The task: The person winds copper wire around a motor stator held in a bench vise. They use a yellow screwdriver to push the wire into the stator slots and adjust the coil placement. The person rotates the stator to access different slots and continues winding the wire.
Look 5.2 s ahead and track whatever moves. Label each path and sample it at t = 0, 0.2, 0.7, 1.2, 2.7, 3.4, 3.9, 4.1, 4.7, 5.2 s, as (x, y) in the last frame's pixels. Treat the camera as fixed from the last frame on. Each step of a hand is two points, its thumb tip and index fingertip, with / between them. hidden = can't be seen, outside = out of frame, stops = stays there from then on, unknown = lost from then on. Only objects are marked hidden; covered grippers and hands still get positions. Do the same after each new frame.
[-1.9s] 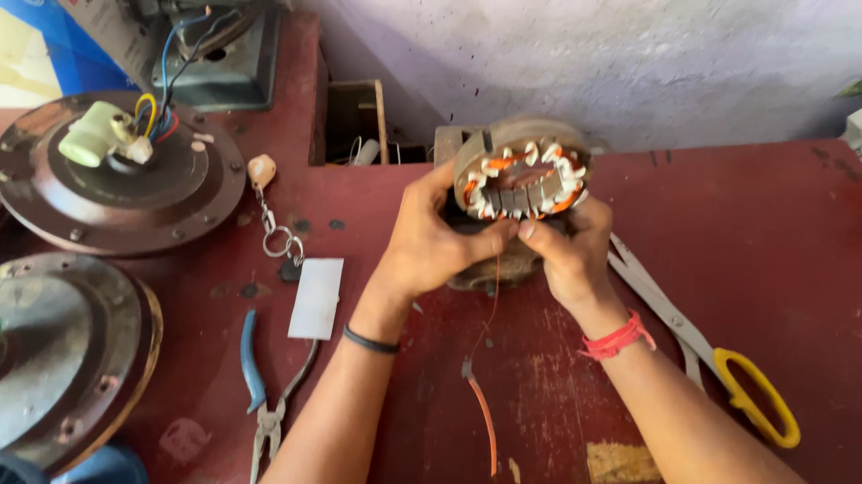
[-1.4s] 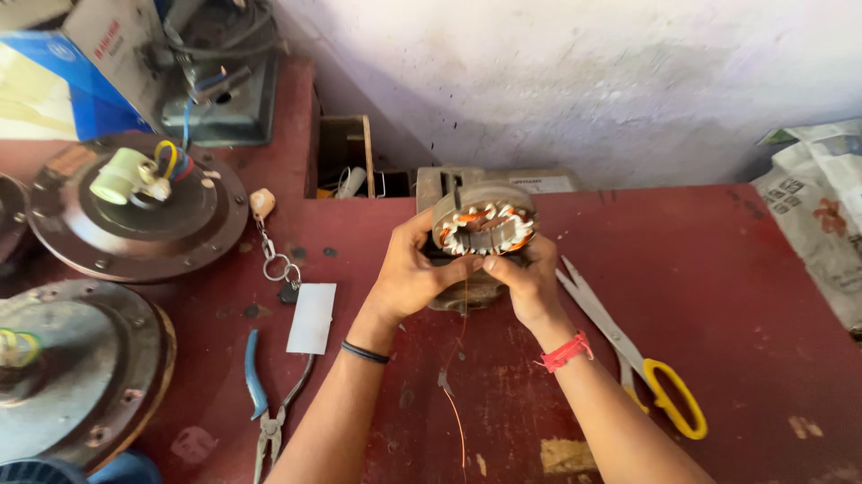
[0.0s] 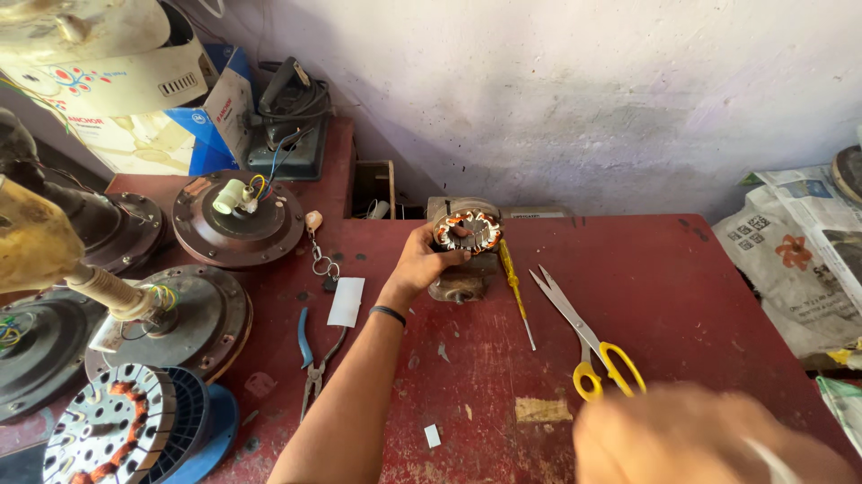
thin copper wire: hidden hidden hidden hidden (539, 368) (539, 377) (548, 351) (521, 356) (525, 378) (506, 393)
left hand: (467, 257)/(464, 236) (467, 256)/(466, 233) (447, 247)/(458, 224) (435, 349)/(443, 354) (462, 247)/(480, 263) (471, 245)/(476, 258) (473, 238)/(474, 247) (458, 252)/(466, 265) (473, 268)/(477, 290) (464, 277)/(450, 258)
right hand: outside (614, 464)/(605, 455) (460, 284)/(458, 264) (460, 274)/(457, 263) (506, 230)/(481, 209) (503, 240)/(477, 224) (499, 233)/(474, 221) (501, 233)/(470, 217) (483, 253)/(474, 227) (480, 237)/(471, 226)

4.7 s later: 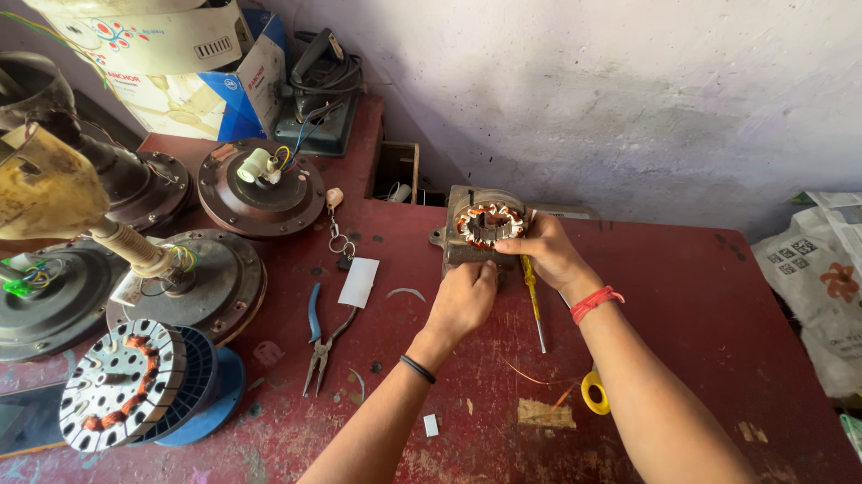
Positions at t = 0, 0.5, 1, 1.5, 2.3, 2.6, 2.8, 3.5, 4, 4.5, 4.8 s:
thin copper wire: (528, 378) (508, 392) (478, 393) (537, 429) (506, 389) (504, 390) (501, 390) (504, 394) (506, 402) (498, 418) (502, 426)
left hand: (488, 261)/(489, 284) (478, 270)/(465, 249) (484, 264)/(480, 239) (489, 250)/(485, 251) (487, 254)/(481, 253) (491, 258)/(486, 257) (491, 262)/(486, 260) (478, 261)/(470, 240) (477, 263)/(477, 260) (462, 277)/(463, 273) (464, 284)/(465, 279)
right hand: (500, 247)/(493, 220) (499, 230)/(491, 219) (491, 248)/(487, 222) (502, 242)/(502, 212) (498, 247)/(492, 221) (496, 249)/(488, 223) (497, 248)/(489, 226) (498, 248)/(497, 230) (486, 262)/(489, 232) (490, 258)/(483, 230) (493, 256)/(485, 227)

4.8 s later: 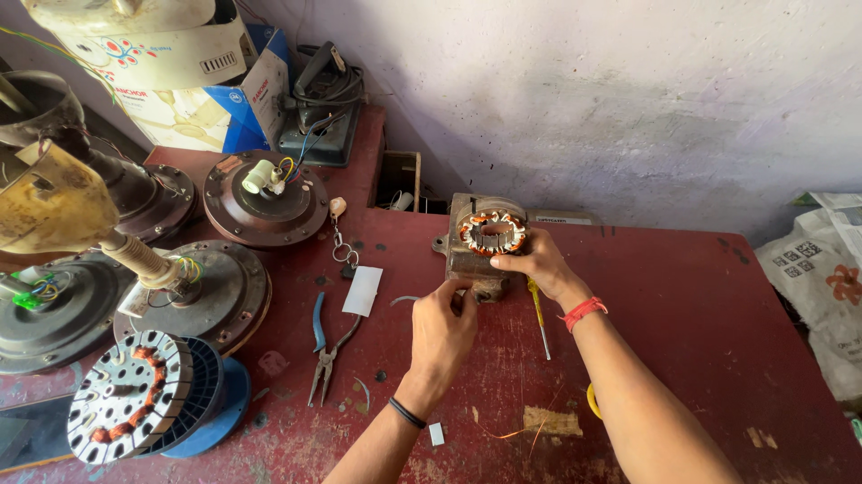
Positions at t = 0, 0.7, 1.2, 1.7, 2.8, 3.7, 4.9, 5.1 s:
yellow screwdriver: (537, 304) (537, 304) (537, 304) hidden (535, 287) (581, 286) (580, 269) (575, 256)
left hand: (468, 292)/(469, 286) (464, 293)/(456, 280) (484, 258)/(477, 220) (482, 255)/(481, 235) stops
right hand: (496, 263)/(488, 233) (494, 259)/(490, 237) (499, 262)/(499, 234) (495, 260)/(494, 247) (529, 332)/(535, 329) (507, 255)/(515, 256) (512, 250)/(512, 253) (507, 245)/(509, 251)

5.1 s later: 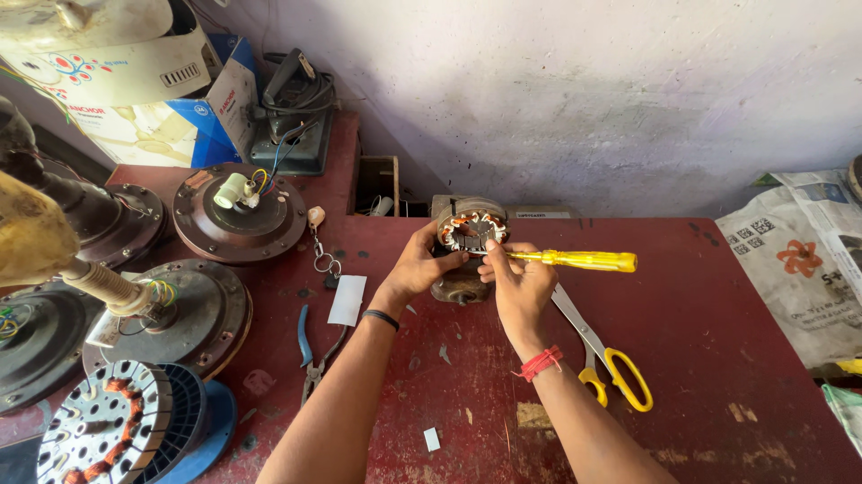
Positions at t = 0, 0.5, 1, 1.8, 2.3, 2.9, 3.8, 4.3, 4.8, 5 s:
yellow screwdriver: (560, 258) (541, 307) (561, 268) (617, 239) (520, 149) (514, 146) (499, 160) (483, 150) (498, 187) (495, 165)
right hand: (490, 244)/(493, 250) (483, 269)/(486, 266) (493, 250)/(497, 254) (558, 207)/(558, 201) (484, 199)/(486, 208) (479, 205)/(483, 214) (479, 208)/(476, 214) (472, 205)/(475, 213) (489, 219)/(493, 225) (485, 209)/(485, 217)

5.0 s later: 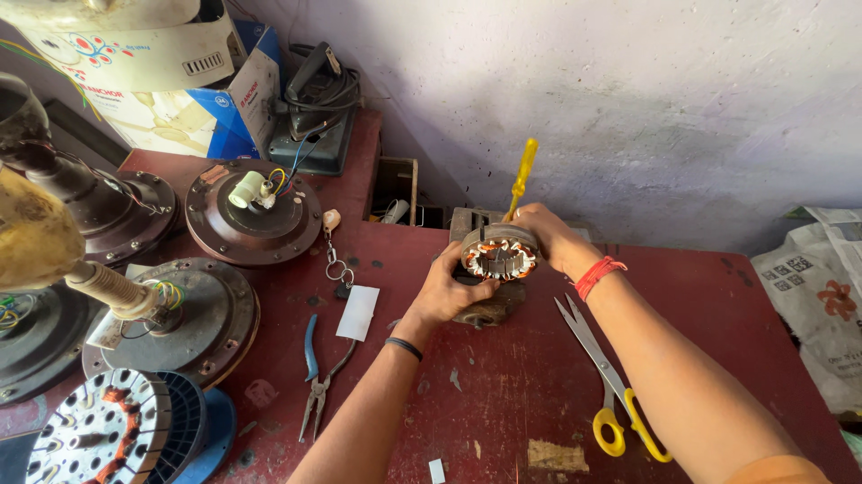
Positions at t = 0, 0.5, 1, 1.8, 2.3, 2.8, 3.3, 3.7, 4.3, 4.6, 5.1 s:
yellow screwdriver: (520, 181) (528, 161) (528, 166) (549, 154) (551, 170) (608, 181) (570, 337) (577, 392) stops
thin copper wire: hidden hidden hidden hidden (525, 481) (525, 481) (525, 481) (525, 481) (525, 481) (525, 481) (472, 295)
left hand: (497, 287)/(490, 248) (497, 287)/(490, 249) (494, 288)/(488, 249) (493, 298)/(491, 258) (493, 294)/(491, 252) (491, 289)/(486, 241) (491, 285)/(488, 256) (486, 280)/(487, 254) (484, 281)/(484, 257) (488, 288)/(476, 248) (436, 403)/(435, 367)
right hand: (505, 224)/(503, 233) (499, 218)/(504, 224) (494, 229)/(494, 237) (502, 237)/(501, 250) (507, 251)/(500, 248) (532, 234)/(534, 233) (538, 377)/(549, 376) (510, 289)/(535, 236) (494, 280)/(524, 243) (497, 281)/(523, 242) (492, 289)/(511, 282)

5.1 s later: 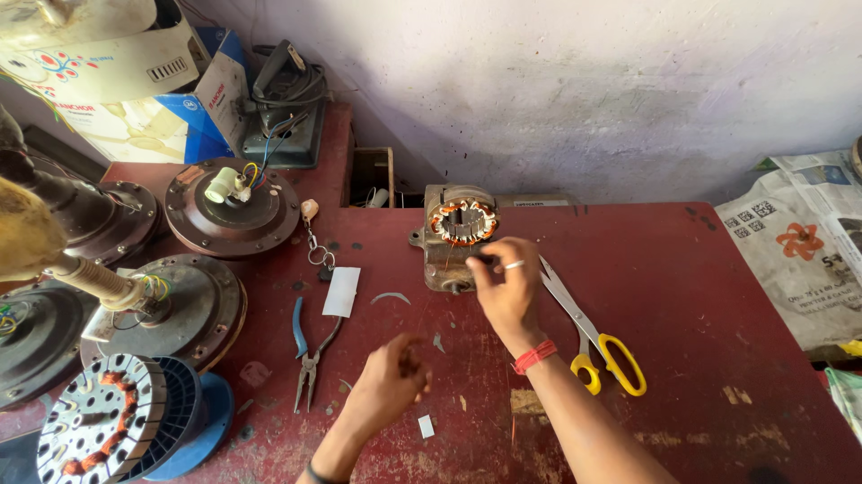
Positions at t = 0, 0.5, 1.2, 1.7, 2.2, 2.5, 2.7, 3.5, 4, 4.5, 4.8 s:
thin copper wire: (448, 262) (450, 252) (449, 258) (486, 301) (501, 298) (496, 308) (496, 312) (487, 310) (489, 318) stops
left hand: (427, 370)/(424, 338) (431, 413)/(437, 420) (436, 250)/(451, 268) (455, 240)/(469, 264) (460, 238)/(477, 260) (466, 242)/(478, 268) (465, 244)/(475, 270) (453, 248)/(465, 274) (454, 257)/(466, 284) (449, 263)/(463, 288) (450, 266)/(466, 293)
right hand: (470, 258)/(486, 248) (448, 267)/(450, 255) (457, 259)/(465, 253) (502, 236)/(499, 202) (496, 228)/(482, 220) (487, 245)/(473, 222) (480, 249)/(467, 222) (470, 258)/(465, 223) (472, 253)/(462, 224) (467, 256)/(464, 227) (466, 259)/(465, 229)

